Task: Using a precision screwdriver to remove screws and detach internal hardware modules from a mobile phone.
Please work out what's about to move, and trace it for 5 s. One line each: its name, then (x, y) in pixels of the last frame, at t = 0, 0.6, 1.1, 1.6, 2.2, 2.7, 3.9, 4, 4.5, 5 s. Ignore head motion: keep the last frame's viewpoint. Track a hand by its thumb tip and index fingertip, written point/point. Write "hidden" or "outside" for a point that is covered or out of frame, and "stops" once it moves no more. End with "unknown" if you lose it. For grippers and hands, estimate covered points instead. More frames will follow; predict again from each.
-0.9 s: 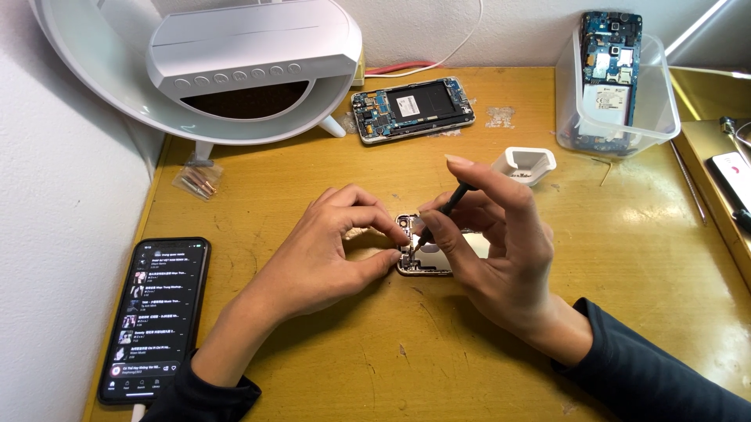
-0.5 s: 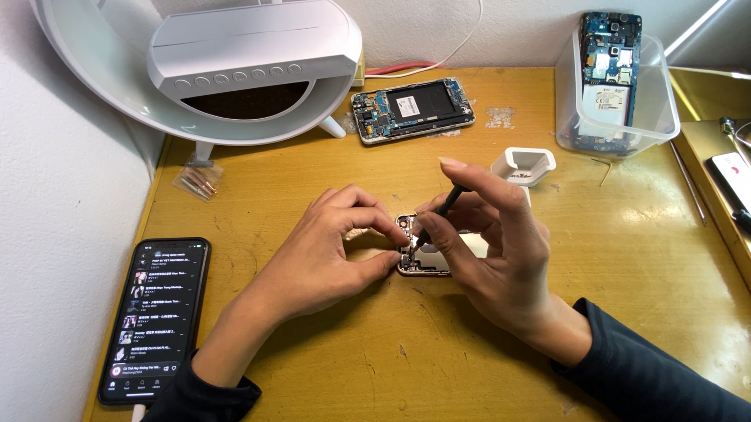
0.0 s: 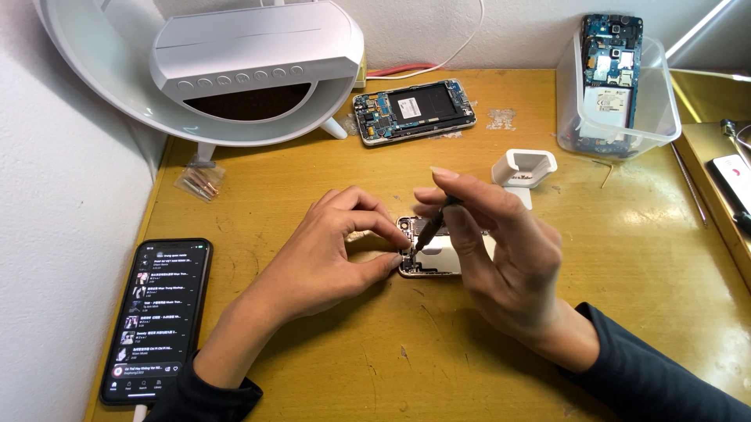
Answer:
black precision screwdriver: (432, 226) (426, 232) (420, 237) (425, 238) (422, 238) (426, 242) (422, 239) (421, 240) (454, 199) (456, 198)
right hand: (452, 214)/(447, 179) (410, 258)/(422, 238) (415, 234)/(416, 202) (411, 240)/(421, 212) (416, 231)/(417, 201) (415, 241)/(426, 207) (395, 265)/(425, 200) (394, 266)/(424, 201) (432, 207)/(481, 144) (434, 202)/(483, 140)

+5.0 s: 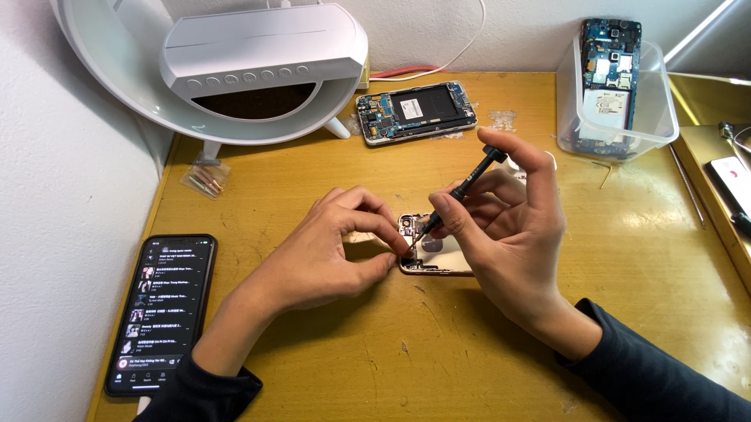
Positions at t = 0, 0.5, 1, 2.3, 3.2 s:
black precision screwdriver: (456, 196) (456, 195) (443, 214) (411, 252) (502, 153)
left hand: (393, 259)/(408, 258) (392, 259)/(409, 258) (390, 253)/(403, 245) (401, 254)/(401, 247) (426, 283)/(416, 206)
right hand: (435, 199)/(483, 139) (434, 202)/(484, 141) (415, 231)/(457, 166) (404, 242)/(406, 210) (491, 151)/(532, 91)

